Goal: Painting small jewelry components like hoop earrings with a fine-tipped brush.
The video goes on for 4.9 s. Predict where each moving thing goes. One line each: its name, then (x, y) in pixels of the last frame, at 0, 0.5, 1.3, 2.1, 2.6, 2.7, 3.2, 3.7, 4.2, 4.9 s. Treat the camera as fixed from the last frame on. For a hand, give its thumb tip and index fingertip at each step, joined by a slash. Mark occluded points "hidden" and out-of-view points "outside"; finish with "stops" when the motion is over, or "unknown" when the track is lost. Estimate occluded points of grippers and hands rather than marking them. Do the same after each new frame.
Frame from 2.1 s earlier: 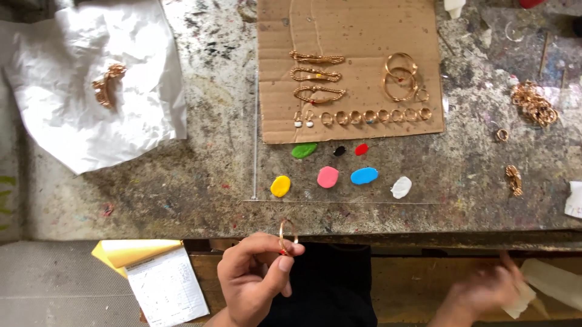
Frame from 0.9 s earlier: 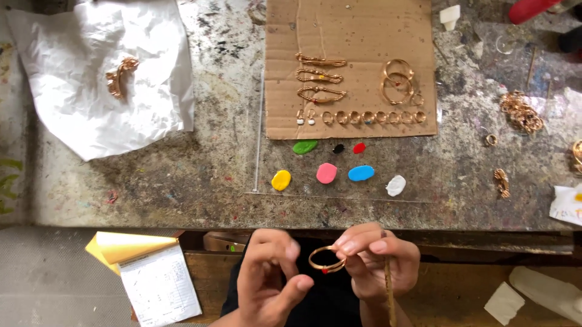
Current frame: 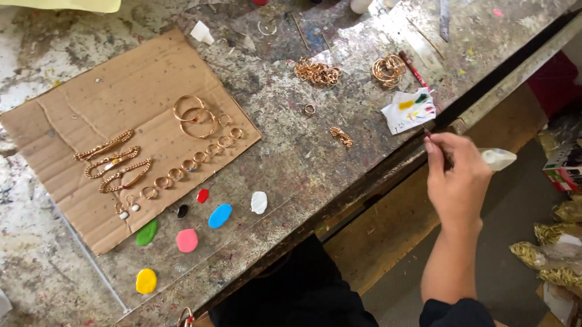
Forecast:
gold hoop with red enamel details: (186, 319) (187, 320) (180, 326) (177, 324) (170, 325) (169, 325) (175, 319) stops
fine-tipped brush with wooden handle: (441, 154) (434, 148) (294, 211) (296, 206) (224, 318) (225, 315) (226, 309) (227, 309) (225, 311) (224, 313)
left hand: (216, 317)/(220, 303) (210, 313)/(218, 304) outside outside outside outside outside/(179, 326) stops
right hand: (429, 143)/(435, 137) (437, 141)/(426, 140) (261, 210)/(268, 209) (265, 207)/(271, 203) outside/(198, 326) outside/(200, 321) (192, 326)/(199, 319) (192, 324)/(201, 320) (192, 326)/(201, 322) outside/(200, 323)

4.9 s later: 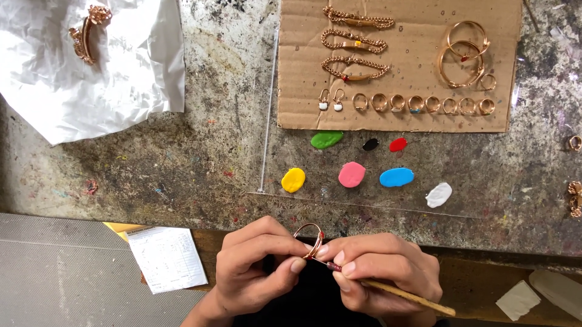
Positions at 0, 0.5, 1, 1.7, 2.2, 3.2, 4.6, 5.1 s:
gold hoop with red enamel details: (309, 240) (309, 240) (308, 241) (313, 242) (315, 243) (296, 232) stops
fine-tipped brush with wooden handle: (387, 288) (384, 287) (384, 288) (503, 271) (508, 245) (378, 295) (369, 289) (368, 289)
left hand: (303, 261)/(308, 250) (303, 261)/(307, 251) (301, 261)/(306, 251) (306, 262)/(311, 250) (313, 261)/(319, 253) (307, 251)/(300, 246) stops
right hand: (338, 273)/(346, 270) (335, 272)/(344, 270) (336, 275)/(345, 272) (449, 232)/(460, 237) (455, 211)/(465, 212) (329, 269)/(343, 272) (323, 268)/(336, 266) (323, 270)/(336, 266)

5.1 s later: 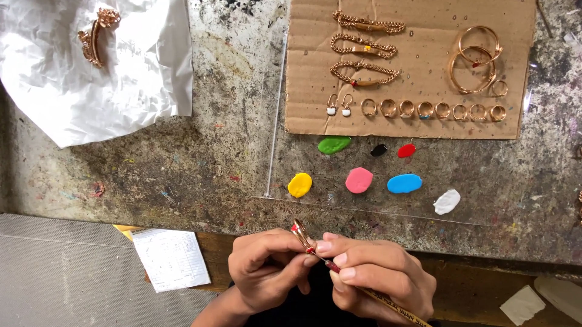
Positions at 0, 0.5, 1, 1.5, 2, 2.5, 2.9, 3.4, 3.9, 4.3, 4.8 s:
fine-tipped brush with wooden handle: (379, 297) (386, 300) (548, 276) (522, 254) (408, 312) (393, 295) (391, 294) (386, 294) (385, 294) (383, 296) (379, 295)
left hand: (313, 257)/(306, 249) (313, 256)/(306, 249) (314, 264)/(316, 253) (315, 264)/(313, 255) (315, 263)/(318, 253) (314, 259)/(312, 247) stops
right hand: (333, 277)/(346, 273) (344, 280)/(357, 278) (491, 237)/(508, 241) (470, 217)/(478, 221) (351, 290)/(364, 292) (337, 270)/(349, 273) (337, 269)/(349, 270) (336, 270)/(350, 272) (336, 271)/(348, 272) (333, 272)/(345, 275) (330, 272)/(343, 273)

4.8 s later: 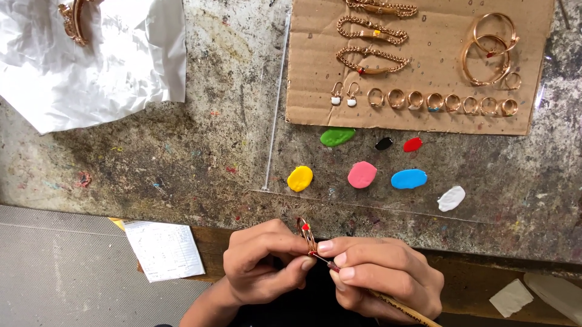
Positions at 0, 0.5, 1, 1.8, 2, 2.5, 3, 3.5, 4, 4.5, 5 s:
gold hoop with red enamel details: (307, 237) (306, 237) (306, 237) (308, 238) (308, 238) (307, 239) (308, 240) (311, 271) (309, 316) (316, 276) (348, 290)
fine-tipped brush with wooden handle: (383, 297) (381, 298) (379, 298) (386, 298) (385, 298) (383, 298) (387, 298) outside outside outside outside
left hand: (311, 258)/(310, 247) (311, 259)/(309, 247) (311, 258)/(309, 246) (312, 259)/(309, 248) (312, 262)/(309, 249) (310, 262)/(310, 250) (311, 262)/(311, 249) (303, 288)/(312, 278) (299, 322)/outside (322, 313)/(318, 296) (335, 309)/(322, 306)
right hand: (331, 272)/(345, 274) (329, 277)/(344, 276) (329, 280)/(343, 274) (336, 278)/(351, 276) (336, 279)/(351, 275) (333, 276)/(348, 275) (339, 279)/(352, 277) (373, 278)/(368, 270) (375, 278)/(377, 276) (341, 307)/outside (368, 289)/(408, 302)

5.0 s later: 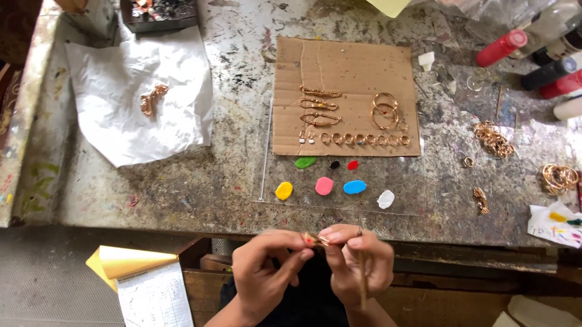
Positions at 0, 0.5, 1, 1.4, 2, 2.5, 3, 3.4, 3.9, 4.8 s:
gold hoop with red enamel details: (316, 241) (323, 248) (306, 227) (306, 223) (304, 218) (303, 221) (303, 221) (303, 223) stops
fine-tipped brush with wooden handle: (363, 272) (366, 267) (435, 215) (426, 212) (362, 244) (360, 240) (358, 241) (357, 240) (357, 242) (353, 250)
left hand: (309, 251)/(300, 247) (312, 259)/(321, 252) (300, 240)/(307, 235) (305, 235)/(309, 231) (300, 230)/(305, 224) (301, 235)/(305, 228) (300, 234)/(305, 228) (300, 236)/(304, 229) (299, 236)/(303, 229) (309, 241)/(305, 233)
right hand: (331, 246)/(354, 245) (336, 243)/(352, 232) (404, 202)/(410, 201) (396, 198)/(402, 197) (328, 234)/(337, 235) (326, 233)/(332, 234) (324, 234)/(330, 235) (326, 235)/(330, 234) (324, 236)/(331, 236) (322, 244)/(332, 240)

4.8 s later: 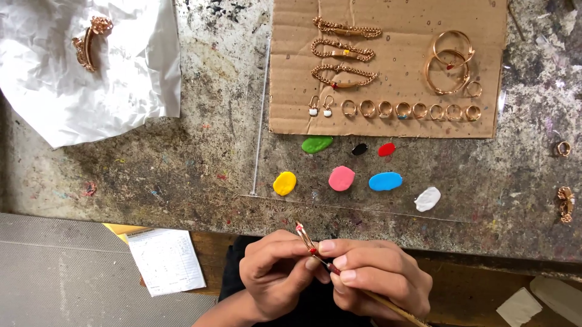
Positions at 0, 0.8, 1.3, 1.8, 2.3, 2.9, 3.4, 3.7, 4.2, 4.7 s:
fine-tipped brush with wooden handle: (377, 298) (376, 295) (447, 326) (486, 251) (414, 308) (382, 291) (381, 290) stops
right hand: (332, 279)/(347, 276) (333, 276)/(349, 275) (391, 300)/(405, 289) (441, 217)/(447, 220) (361, 280)/(376, 286) (340, 265)/(351, 271) (340, 268)/(352, 270) (343, 266)/(355, 270) (343, 267)/(353, 272) (337, 266)/(349, 272)

